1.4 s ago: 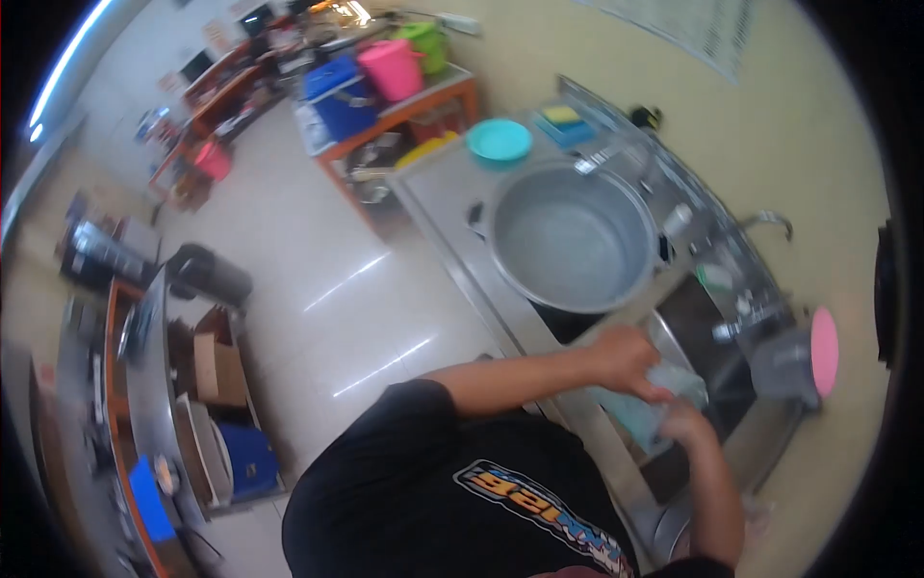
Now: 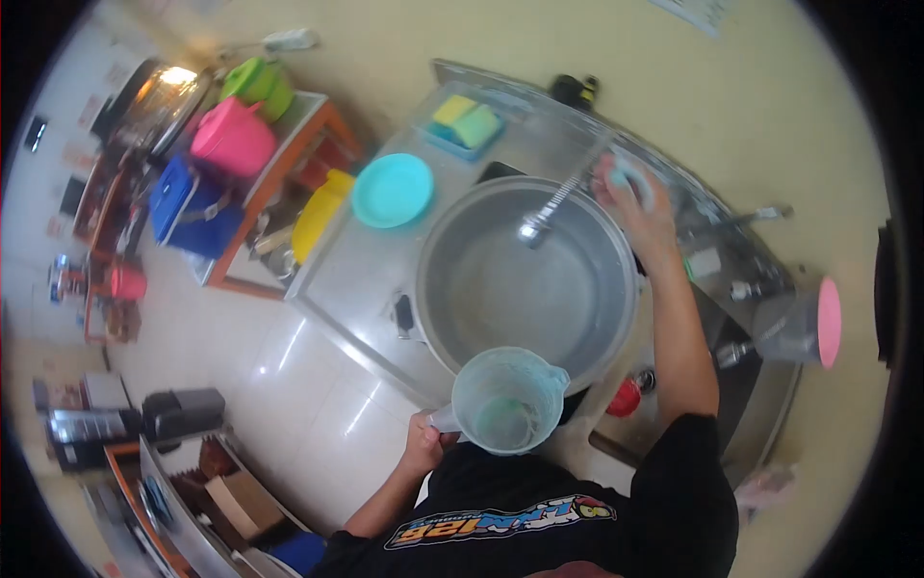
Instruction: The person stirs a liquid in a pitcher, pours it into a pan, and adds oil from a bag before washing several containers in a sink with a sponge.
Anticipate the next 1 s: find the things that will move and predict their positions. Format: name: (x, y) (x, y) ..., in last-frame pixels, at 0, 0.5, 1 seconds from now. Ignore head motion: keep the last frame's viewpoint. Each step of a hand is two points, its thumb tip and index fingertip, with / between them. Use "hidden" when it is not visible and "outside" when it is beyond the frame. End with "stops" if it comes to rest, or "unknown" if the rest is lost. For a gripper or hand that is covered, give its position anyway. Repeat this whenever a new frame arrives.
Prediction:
translucent plastic measuring pitcher: (507, 402) (629, 430) (676, 402)
small green sponge: (630, 179) (734, 362) hidden
left hand: (430, 428)/(441, 444) (585, 444)/(589, 433) (660, 399)/(650, 415)
right hand: (612, 175)/(603, 162) (730, 357)/(725, 358) (744, 284)/(741, 274)

